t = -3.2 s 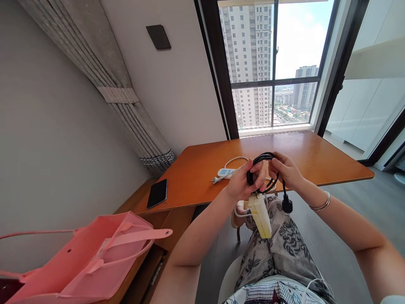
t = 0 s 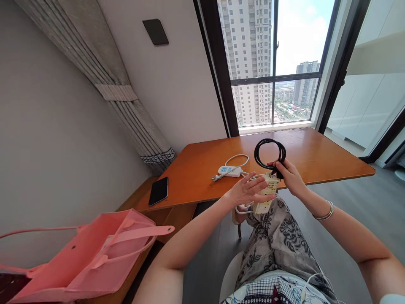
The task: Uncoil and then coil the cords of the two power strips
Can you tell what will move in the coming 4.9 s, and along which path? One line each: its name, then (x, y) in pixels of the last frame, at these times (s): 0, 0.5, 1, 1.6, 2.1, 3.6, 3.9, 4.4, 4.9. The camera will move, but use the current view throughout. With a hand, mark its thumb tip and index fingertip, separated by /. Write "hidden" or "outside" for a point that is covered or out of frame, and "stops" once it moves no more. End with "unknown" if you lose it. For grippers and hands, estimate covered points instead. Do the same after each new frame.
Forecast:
yellow power strip with black cord: (265, 193) (248, 175) (249, 159) (270, 191) (267, 177) (280, 182) (280, 186) (276, 191) (270, 183)
left hand: (259, 189)/(271, 192) (260, 186)/(261, 165) unknown
right hand: (275, 162)/(271, 166) (276, 165)/(272, 169) (274, 170)/(270, 173) (283, 157)/(281, 162) (277, 180)/(272, 179) (262, 186)/(266, 177) (270, 186)/(274, 177) (269, 185)/(271, 166) (267, 185)/(264, 174)

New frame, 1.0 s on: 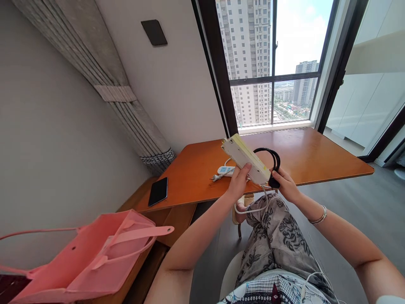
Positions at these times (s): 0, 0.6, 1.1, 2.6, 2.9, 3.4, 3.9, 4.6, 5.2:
yellow power strip with black cord: (247, 160) (268, 191) (265, 177) (278, 182) (278, 186) (275, 190) (269, 183) (274, 177) (273, 174)
right hand: (272, 170)/(268, 173) (282, 157)/(279, 162) (275, 179)/(271, 179) (261, 185)/(265, 176) (269, 186)/(273, 177) (268, 184)/(270, 166) (266, 185)/(264, 174) (271, 174)/(269, 175) (271, 173)/(268, 169)

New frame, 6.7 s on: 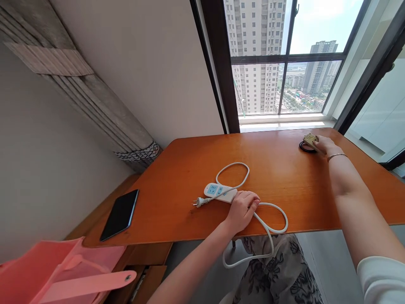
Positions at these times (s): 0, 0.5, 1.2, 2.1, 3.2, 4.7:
yellow power strip with black cord: (311, 141) (317, 144) (321, 147) stops
white power strip with blue sockets and white cord: (221, 193) (221, 193) (221, 193) (234, 199) (272, 229) (260, 261)
left hand: (258, 199)/(260, 204) (260, 199)/(260, 205) (258, 198)/(260, 201) (234, 178)/(232, 179) (275, 212)/(280, 189) (285, 219)/(298, 194)
right hand: (313, 142)/(314, 138) (304, 149)/(302, 147) (289, 158)/(286, 151) (276, 203)/(271, 204) (311, 205)/(297, 202) (301, 246)/(284, 231)

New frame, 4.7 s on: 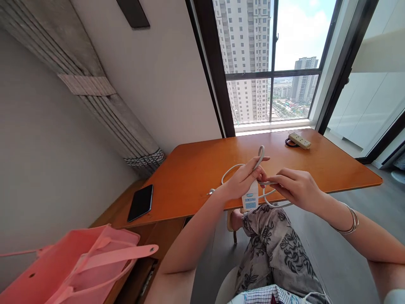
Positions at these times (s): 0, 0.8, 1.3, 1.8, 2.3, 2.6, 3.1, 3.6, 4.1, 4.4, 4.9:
white power strip with blue sockets and white cord: (251, 195) (245, 226) (253, 234) (228, 217) (235, 226) (228, 216) (241, 227) (242, 217) (239, 212) (242, 219) (245, 237)
left hand: (263, 169)/(272, 160) (252, 168)/(258, 180) (244, 168)/(246, 182) (190, 148)/(200, 162) (205, 151)/(214, 168) (178, 151)/(191, 165) (212, 158)/(217, 175) (213, 154)/(215, 169) (206, 152)/(210, 166) (219, 156)/(220, 174) (228, 162)/(232, 179)
right hand: (274, 184)/(265, 182) (273, 166)/(268, 169) (270, 171)/(273, 179) (320, 144)/(322, 147) (304, 154)/(300, 151) (294, 189)/(292, 187) (370, 169)/(369, 162) unknown

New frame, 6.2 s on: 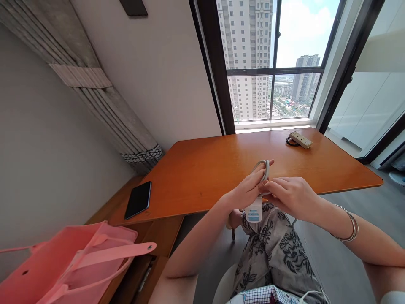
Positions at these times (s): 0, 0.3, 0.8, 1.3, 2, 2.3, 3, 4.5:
white power strip with blue sockets and white cord: (254, 209) (251, 236) (247, 234) (260, 228) (237, 213) (244, 202) (254, 242) (254, 219)
left hand: (271, 181)/(274, 181) (261, 184)/(271, 194) (245, 169)/(242, 178) (249, 166)/(255, 185) (195, 144)/(207, 167) (235, 160)/(233, 175) (246, 167)/(246, 187) (221, 156)/(227, 170)
right hand: (266, 194)/(264, 192) (261, 191)/(259, 173) (268, 169)/(259, 171) (267, 164)/(266, 172) (274, 196)/(270, 190) (269, 201)/(261, 198) (259, 174)/(253, 167) (267, 197)/(263, 192)

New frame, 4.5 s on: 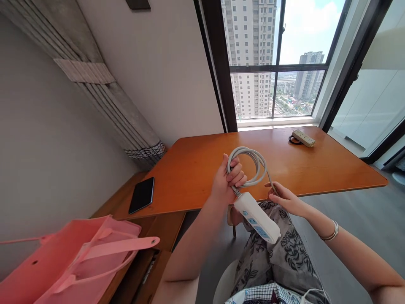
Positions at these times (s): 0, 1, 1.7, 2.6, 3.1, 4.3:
white power strip with blue sockets and white cord: (256, 216) (261, 218) (257, 230) (266, 218) (255, 197) (257, 209)
left hand: (224, 153)/(230, 167) (252, 167)/(266, 180) (248, 164)/(252, 184) (237, 157)/(242, 177) (232, 156)/(239, 174) (266, 192)/(275, 202)
right hand: (269, 194)/(265, 189) (258, 189)/(253, 188) (269, 175)/(266, 173) (272, 171)/(265, 172) (274, 184)/(267, 176) (257, 178)/(260, 188)

